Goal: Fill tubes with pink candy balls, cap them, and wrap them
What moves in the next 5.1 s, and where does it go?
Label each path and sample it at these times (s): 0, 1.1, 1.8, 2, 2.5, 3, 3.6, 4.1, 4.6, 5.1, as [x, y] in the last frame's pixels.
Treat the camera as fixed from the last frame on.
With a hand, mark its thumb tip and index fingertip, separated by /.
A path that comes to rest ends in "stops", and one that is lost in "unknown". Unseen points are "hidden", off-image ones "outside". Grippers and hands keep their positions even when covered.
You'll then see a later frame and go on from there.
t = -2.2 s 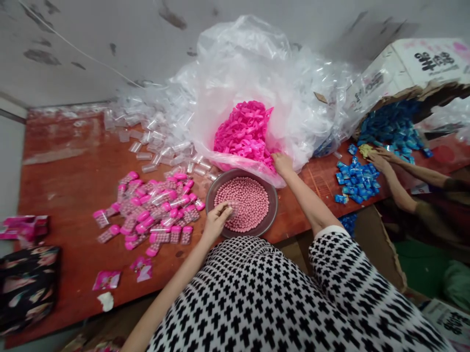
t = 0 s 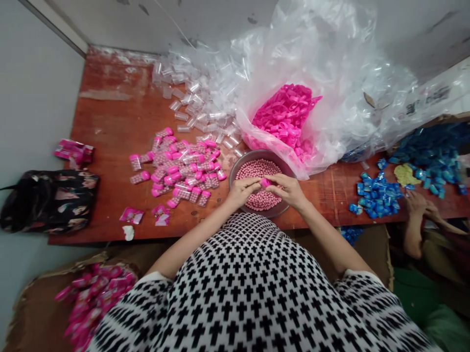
clear plastic tube: [258, 185] [216, 174] hidden hidden hidden hidden hidden hidden hidden hidden
pink tube cap: [264, 183] [223, 172] hidden hidden hidden hidden hidden hidden hidden hidden
clear plastic tube: hidden hidden [220, 157] [235, 170] [248, 187] [255, 186] [258, 192] [254, 180] [251, 175] [257, 174]
left hand: [262, 186]/[264, 180] [215, 176]/[218, 170] [220, 170]/[219, 162] [232, 171]/[236, 170] [223, 188]/[224, 183] [251, 184]/[255, 180] [260, 193]/[262, 191] [257, 182]/[259, 180] [254, 175]/[257, 172] [257, 176]/[260, 171]
right hand: [267, 189]/[263, 177] [227, 164]/[226, 165] [219, 150]/[225, 154] [236, 171]/[238, 176] [250, 188]/[247, 190] [256, 191]/[255, 182] [260, 196]/[257, 192] [262, 190]/[264, 188] [274, 134]/[273, 138] [264, 171]/[263, 166]

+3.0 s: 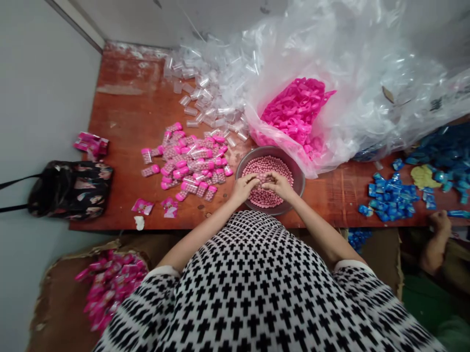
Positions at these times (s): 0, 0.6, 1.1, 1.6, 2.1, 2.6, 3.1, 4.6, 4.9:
clear plastic tube: [261, 182] [265, 188] [261, 176] [259, 170] [264, 169] [265, 183] [262, 179] hidden hidden
pink tube cap: hidden hidden hidden hidden [270, 164] [269, 181] [270, 179] hidden hidden
left hand: [258, 180]/[262, 175] [267, 189]/[269, 187] [264, 178]/[266, 176] [261, 171]/[264, 168] [264, 171]/[268, 167] [267, 184]/[271, 181] [262, 180]/[266, 177] [223, 181]/[226, 176] [227, 183]/[230, 177]
right hand: [262, 186]/[262, 177] [267, 192]/[264, 188] [269, 186]/[270, 184] [283, 129]/[283, 133] [272, 167]/[271, 162] [269, 184]/[271, 186] [274, 178]/[270, 173] [229, 142]/[226, 141] [237, 150]/[237, 148]

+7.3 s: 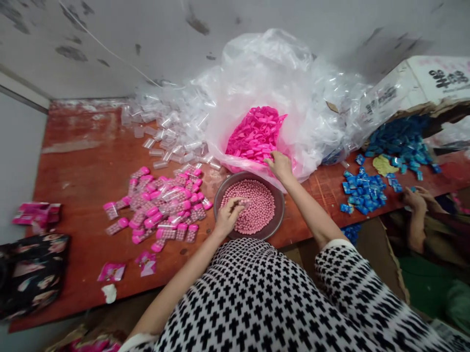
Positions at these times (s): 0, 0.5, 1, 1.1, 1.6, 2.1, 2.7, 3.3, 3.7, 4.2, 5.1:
clear plastic tube: [240, 204] [240, 199] [242, 208] [242, 211] [245, 218] [241, 219] [242, 215] [236, 213] [235, 213] [201, 207] hidden
pink tube cap: hidden [280, 158] [244, 204] [245, 207] [248, 212] [243, 213] [240, 205] [235, 203] [233, 205] [204, 200] hidden
left hand: [243, 207]/[245, 201] [242, 200]/[243, 193] [246, 211]/[249, 206] [245, 213]/[248, 210] [248, 220]/[251, 221] [246, 220]/[247, 225] [240, 214]/[240, 210] [237, 212]/[236, 207] [235, 211]/[235, 205] [203, 207]/[203, 202] [197, 215]/[199, 211]
right hand: [267, 159]/[269, 156] [278, 159]/[277, 161] [254, 211]/[248, 203] [255, 214]/[249, 208] [255, 220]/[252, 216] [250, 222]/[243, 213] [238, 227]/[240, 198] [234, 218]/[233, 197] [232, 220]/[230, 200] [230, 225]/[231, 193] [209, 165]/[212, 164]

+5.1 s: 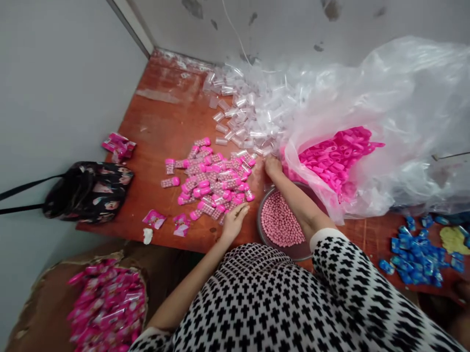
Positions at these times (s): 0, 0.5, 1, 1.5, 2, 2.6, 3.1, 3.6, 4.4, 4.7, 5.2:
clear plastic tube: hidden [276, 191] [275, 217] [294, 226] [287, 234] [291, 230] [288, 218] [302, 223] [305, 239] [303, 236] [296, 228]
pink tube cap: hidden hidden hidden hidden hidden hidden hidden [327, 212] [312, 233] [310, 234] [299, 219]
left hand: [248, 208]/[248, 204] [270, 204]/[271, 195] [270, 223]/[270, 212] [295, 231]/[294, 222] [293, 238]/[287, 224] [295, 237]/[291, 225] [290, 224]/[287, 213] [304, 226]/[304, 216] [309, 244]/[311, 237] [305, 239]/[303, 230] [300, 228]/[299, 220]
right hand: [268, 160]/[269, 160] [286, 196]/[283, 190] [275, 221]/[273, 215] [296, 233]/[294, 221] [290, 230]/[289, 230] [325, 212]/[321, 205] [334, 186]/[332, 185] [329, 225]/[325, 213] [310, 246]/[309, 227] [306, 245]/[306, 225] [291, 231]/[300, 212]

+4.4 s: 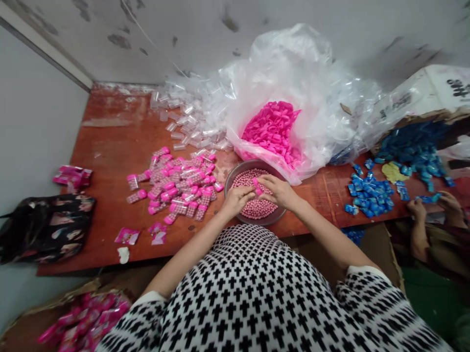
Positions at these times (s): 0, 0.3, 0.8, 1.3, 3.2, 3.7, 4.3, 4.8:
clear plastic tube: [253, 193] [252, 191] [250, 190] [180, 194] hidden hidden hidden hidden
pink tube cap: [257, 186] [257, 188] [250, 182] [180, 185] hidden hidden hidden hidden
left hand: [257, 195]/[259, 191] [254, 192]/[254, 188] [251, 188]/[251, 183] [190, 192]/[187, 186] [199, 253]/[202, 235] [199, 252]/[199, 239] [131, 266]/[118, 262] [120, 259]/[122, 258]
right hand: [258, 196]/[253, 181] [256, 197]/[250, 181] [247, 194]/[251, 177] [218, 213]/[215, 193] unknown

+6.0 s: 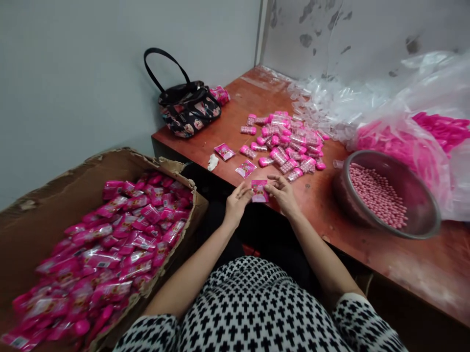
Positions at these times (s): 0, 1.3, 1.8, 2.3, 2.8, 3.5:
pink printed wrapper sleeve: [259, 191] [246, 196] [257, 191] [260, 189] [263, 192] [271, 187]
left hand: [254, 192]/[254, 185] [245, 190]/[244, 195] [257, 189]/[257, 196] [266, 195]/[261, 197] [265, 193]/[263, 196] [278, 196]/[272, 196]
right hand: [264, 185]/[267, 178] [272, 206]/[275, 207] [272, 212]/[271, 214] [274, 208]/[273, 210] stops

